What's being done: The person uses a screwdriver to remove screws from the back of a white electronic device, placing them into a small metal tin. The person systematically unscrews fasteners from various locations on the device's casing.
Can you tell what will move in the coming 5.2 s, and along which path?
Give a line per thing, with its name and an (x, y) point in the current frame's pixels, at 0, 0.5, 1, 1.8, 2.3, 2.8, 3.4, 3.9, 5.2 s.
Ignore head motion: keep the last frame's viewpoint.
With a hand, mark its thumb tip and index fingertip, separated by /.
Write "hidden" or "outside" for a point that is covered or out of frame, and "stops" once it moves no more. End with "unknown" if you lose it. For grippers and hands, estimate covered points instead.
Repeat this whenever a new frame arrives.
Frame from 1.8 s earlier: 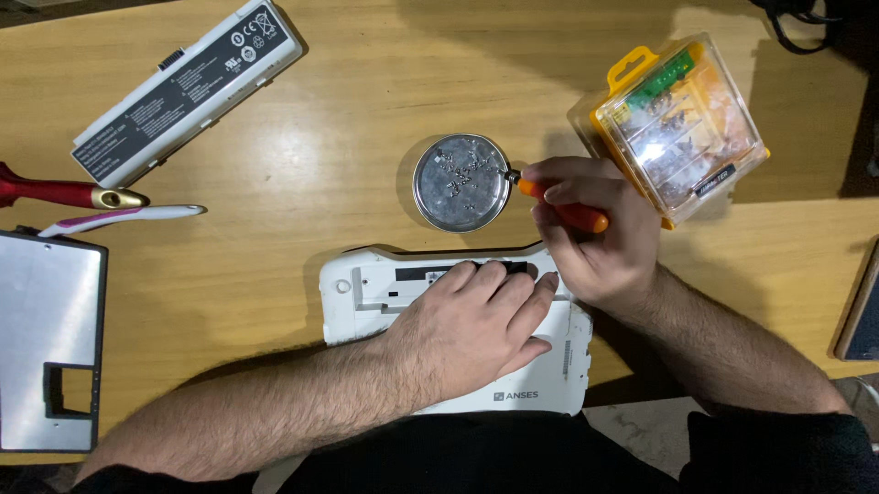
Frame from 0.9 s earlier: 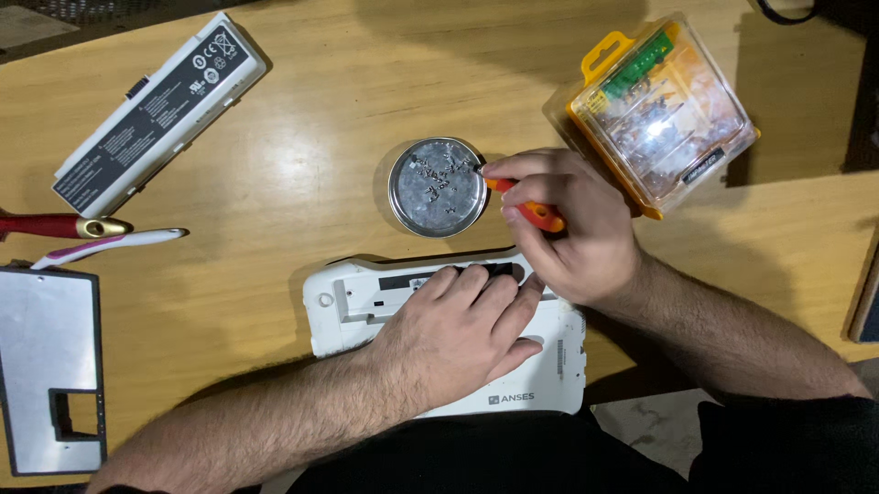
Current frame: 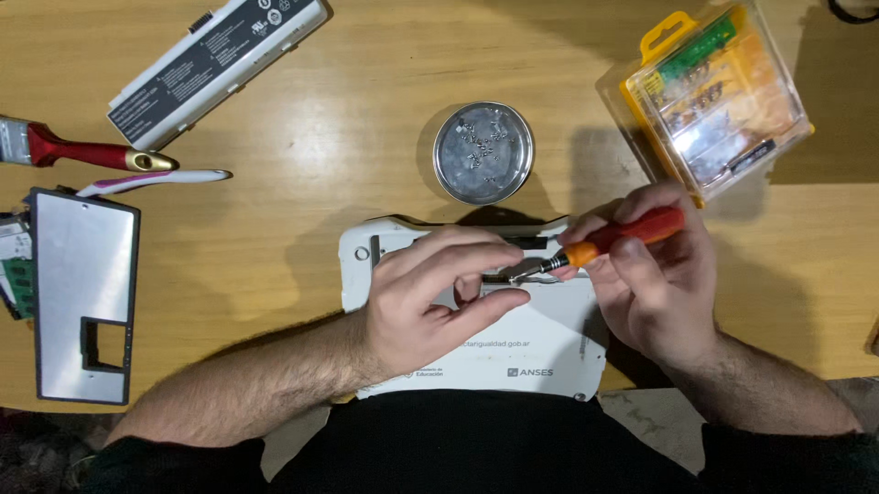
orange-red screwdriver: (604, 243) (603, 250) (622, 286) (610, 324) (616, 314) (571, 265) (557, 263) (554, 263) (532, 268)
left hand: (522, 297)/(513, 256) (520, 304)/(512, 280) (526, 295)/(513, 281) (531, 297)/(514, 287) (532, 303)/(510, 279) (515, 304)/(495, 264) (514, 305)/(494, 264) (512, 306)/(494, 265) (509, 307)/(505, 258)
right hand: (621, 245)/(624, 221) (615, 254)/(619, 229) (598, 305)/(652, 267) (555, 325)/(620, 301) (703, 331)/(566, 299) (546, 271)/(610, 265) (537, 267)/(588, 258) (536, 268)/(585, 261) (532, 256)/(547, 276)

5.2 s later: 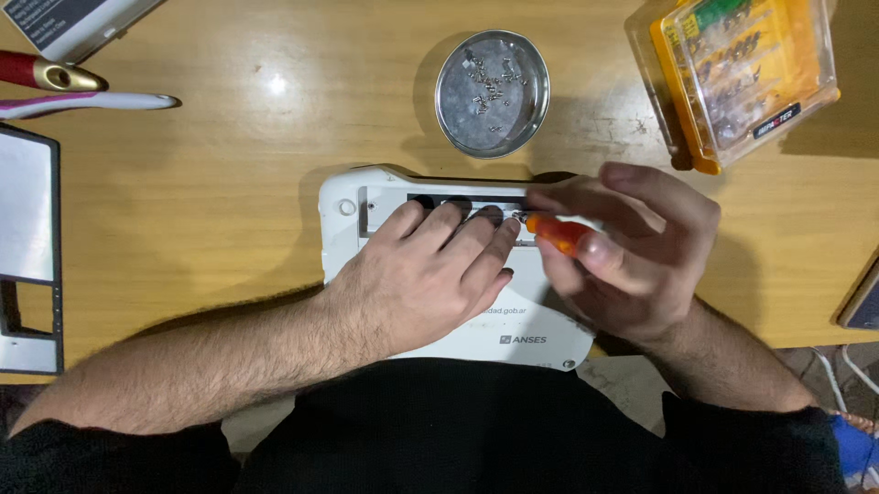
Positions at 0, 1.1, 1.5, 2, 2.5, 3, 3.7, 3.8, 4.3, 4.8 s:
right hand: (549, 220)/(589, 243) (538, 234)/(592, 257) (530, 237)/(603, 250) (551, 246)/(579, 249) (533, 243)/(588, 248) (532, 244)/(590, 245) (541, 257)/(590, 238) (539, 251)/(586, 249) (529, 247)/(583, 256) (563, 260)/(589, 241)

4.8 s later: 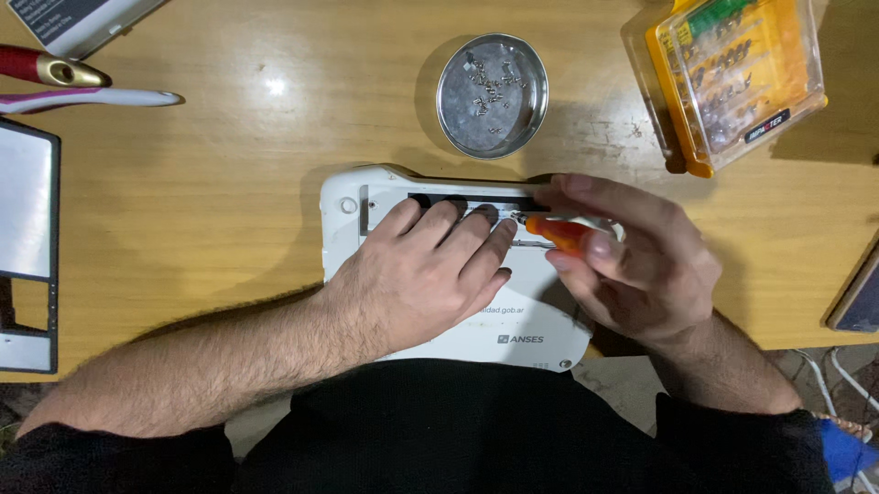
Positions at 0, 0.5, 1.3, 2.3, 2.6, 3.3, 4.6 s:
right hand: (562, 258)/(589, 237) (538, 252)/(599, 243) (543, 253)/(594, 250) (544, 247)/(535, 243) (554, 224)/(571, 256) (547, 249)/(554, 246) (546, 219)/(551, 241)

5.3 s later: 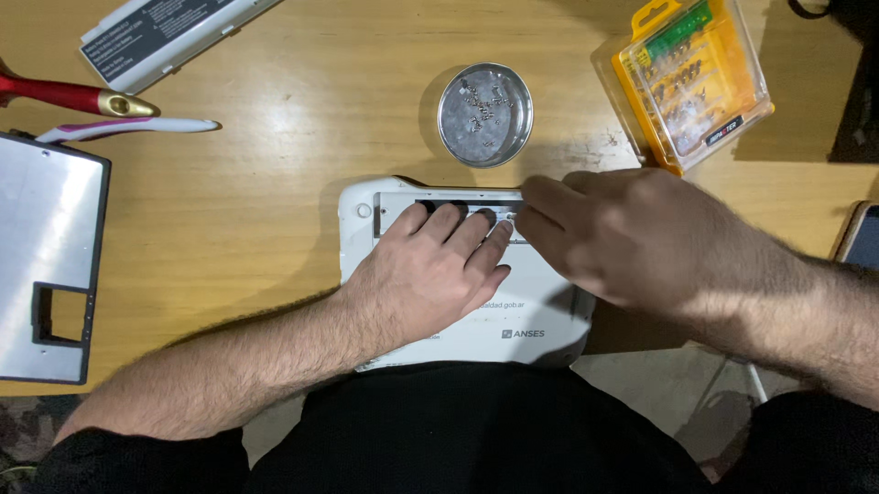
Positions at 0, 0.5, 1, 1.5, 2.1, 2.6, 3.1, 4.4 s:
orange-red screwdriver: hidden hidden hidden (620, 215) (605, 208) (595, 183) (585, 118) (581, 118)
left hand: (506, 267)/(503, 223) (504, 270)/(500, 224) (506, 268)/(503, 225) (416, 165)/(416, 159) (422, 158)/(432, 161) (409, 194)/(410, 178) (417, 214)/(405, 178) (419, 209)/(405, 181)
right hand: (543, 216)/(546, 220) (549, 215)/(557, 208) (539, 230)/(570, 215) (599, 222)/(609, 203) (582, 221)/(592, 192) (563, 191)/(586, 166) (565, 113)/(574, 108) (556, 110)/(582, 101)

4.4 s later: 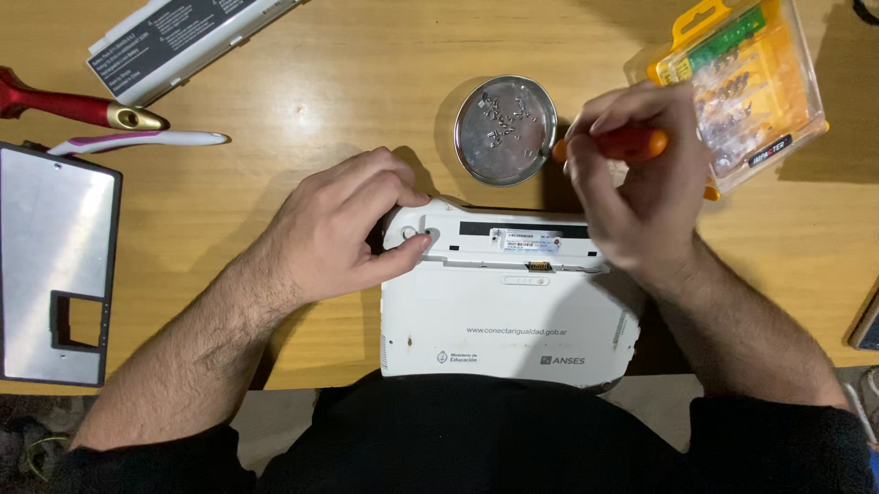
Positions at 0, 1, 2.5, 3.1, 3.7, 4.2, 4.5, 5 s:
orange-red screwdriver: (608, 145) (486, 211) (463, 233) (455, 234) (448, 235) (438, 245) stops
left hand: (431, 233)/(416, 204) (417, 273)/(397, 214) (443, 294)/(424, 244) (446, 301)/(426, 243) (447, 305)/(426, 240) (447, 307)/(425, 244) (449, 311)/(401, 298) (451, 315)/(431, 241)
right hand: (582, 134)/(611, 129) (467, 219)/(495, 195) (444, 259)/(499, 223) (446, 255)/(458, 215) (454, 253)/(450, 242) (439, 262)/(439, 258) (461, 262)/(467, 277) (450, 258)/(516, 271)

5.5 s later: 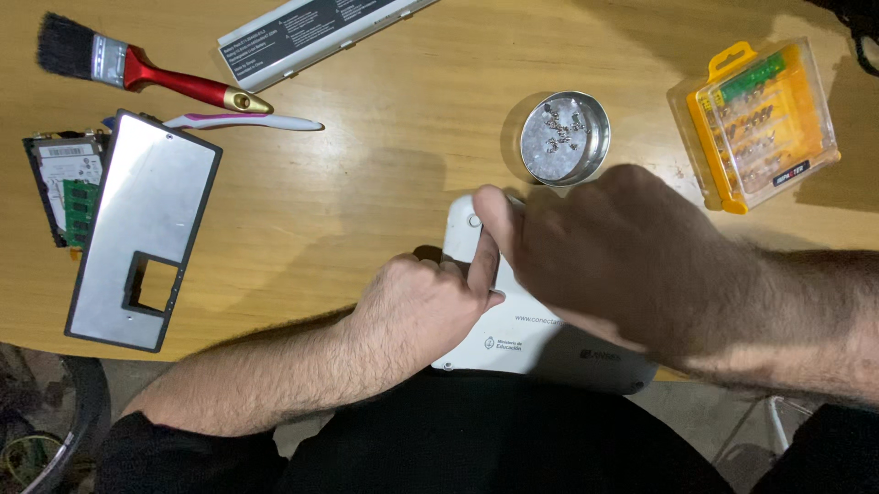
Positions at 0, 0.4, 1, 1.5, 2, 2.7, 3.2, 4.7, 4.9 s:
left hand: (499, 300)/(485, 227) (500, 297)/(485, 229) (496, 301)/(485, 229) (496, 299)/(486, 231) (498, 295)/(484, 233) (497, 296)/(488, 220) (496, 299)/(489, 215) (446, 288)/(494, 245) (445, 292)/(497, 260)
right hand: (539, 209)/(548, 241) (539, 217)/(551, 244) (572, 226)/(553, 242) (561, 228)/(541, 224) (502, 243)/(545, 239) (546, 214)/(537, 237) (543, 229)/(533, 237) (482, 216)/(538, 224) (563, 218)/(542, 226)

